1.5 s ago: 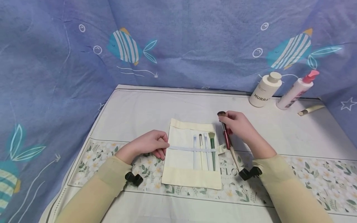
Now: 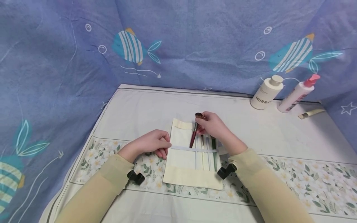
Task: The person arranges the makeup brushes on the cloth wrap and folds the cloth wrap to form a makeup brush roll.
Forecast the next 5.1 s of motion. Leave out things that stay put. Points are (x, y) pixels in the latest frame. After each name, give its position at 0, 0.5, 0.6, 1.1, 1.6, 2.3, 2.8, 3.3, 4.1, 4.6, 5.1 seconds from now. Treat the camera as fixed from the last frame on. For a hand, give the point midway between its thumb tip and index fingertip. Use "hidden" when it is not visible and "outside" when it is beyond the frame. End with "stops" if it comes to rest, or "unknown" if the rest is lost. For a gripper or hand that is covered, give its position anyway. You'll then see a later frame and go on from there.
red-handled makeup brush: (195, 131) (192, 130) (192, 130) (189, 136) (188, 140) (187, 144) (187, 148) (186, 150) stops
right hand: (197, 121) (194, 120) (193, 120) (191, 126) (188, 129) (190, 133) (189, 136) (189, 138) (191, 138) (212, 133) (227, 140)

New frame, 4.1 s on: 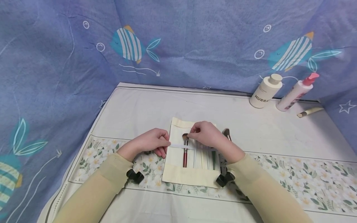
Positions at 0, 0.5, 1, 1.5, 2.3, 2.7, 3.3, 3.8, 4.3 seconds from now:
large cream-handled makeup brush: (233, 150) (233, 150) (233, 150) (233, 152) (234, 152) (237, 151) (232, 139) (216, 134) (201, 132)
right hand: (191, 137) (212, 132) (226, 138) (229, 142) (229, 140) (232, 137) (225, 124) (209, 121) (195, 121)

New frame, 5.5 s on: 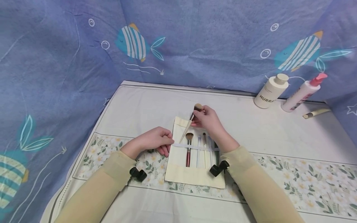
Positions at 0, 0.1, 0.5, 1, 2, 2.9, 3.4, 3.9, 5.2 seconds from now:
large cream-handled makeup brush: (189, 124) (188, 124) (185, 129) (182, 136) (179, 143) (182, 144) (206, 169) stops
cream cloth brush wrap: (195, 152) (195, 152) (195, 152) (195, 152) (195, 152) (195, 152) (195, 152) (196, 153) (209, 157)
left hand: (173, 145) (173, 145) (172, 144) (173, 144) (172, 144) (172, 144) (172, 144) (172, 145) (183, 164)
right hand: (195, 112) (194, 112) (189, 116) (186, 122) (183, 129) (182, 132) (188, 124) (220, 138) (226, 136)

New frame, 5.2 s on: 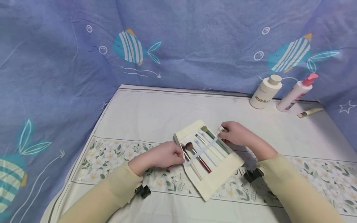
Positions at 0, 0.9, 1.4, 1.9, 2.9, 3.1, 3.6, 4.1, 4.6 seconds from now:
cream cloth brush wrap: (206, 157) (208, 155) (205, 152) (205, 151) (204, 152) (204, 152) (204, 152) (203, 152) (203, 147)
left hand: (181, 165) (193, 173) (196, 174) (200, 181) (197, 182) (194, 179) (181, 165) (175, 165) (175, 160)
right hand: (222, 136) (216, 127) (209, 126) (202, 126) (213, 128) (221, 139) (226, 171) (226, 175) (229, 168)

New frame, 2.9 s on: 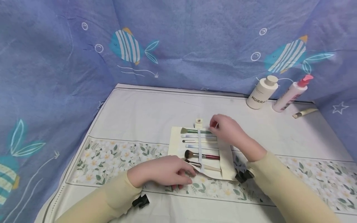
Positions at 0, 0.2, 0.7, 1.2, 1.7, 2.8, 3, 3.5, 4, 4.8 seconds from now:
cream cloth brush wrap: (201, 152) (202, 152) (201, 152) (201, 152) (200, 147) (200, 143) (200, 143) (199, 143) (199, 143) (200, 139)
left hand: (195, 182) (191, 179) (179, 165) (172, 165) (172, 161) (188, 148) (197, 163) (197, 166) (196, 165) (180, 142)
right hand: (211, 128) (218, 139) (223, 171) (224, 175) (226, 168) (220, 149) (219, 148) (221, 150) (218, 158) (221, 145)

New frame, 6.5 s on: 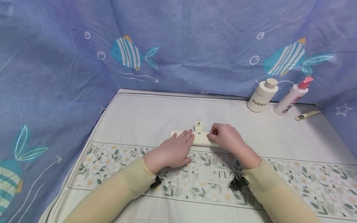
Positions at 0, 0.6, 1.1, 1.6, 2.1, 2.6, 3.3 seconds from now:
right hand: (211, 137) (204, 125) (201, 124) (199, 131) stops

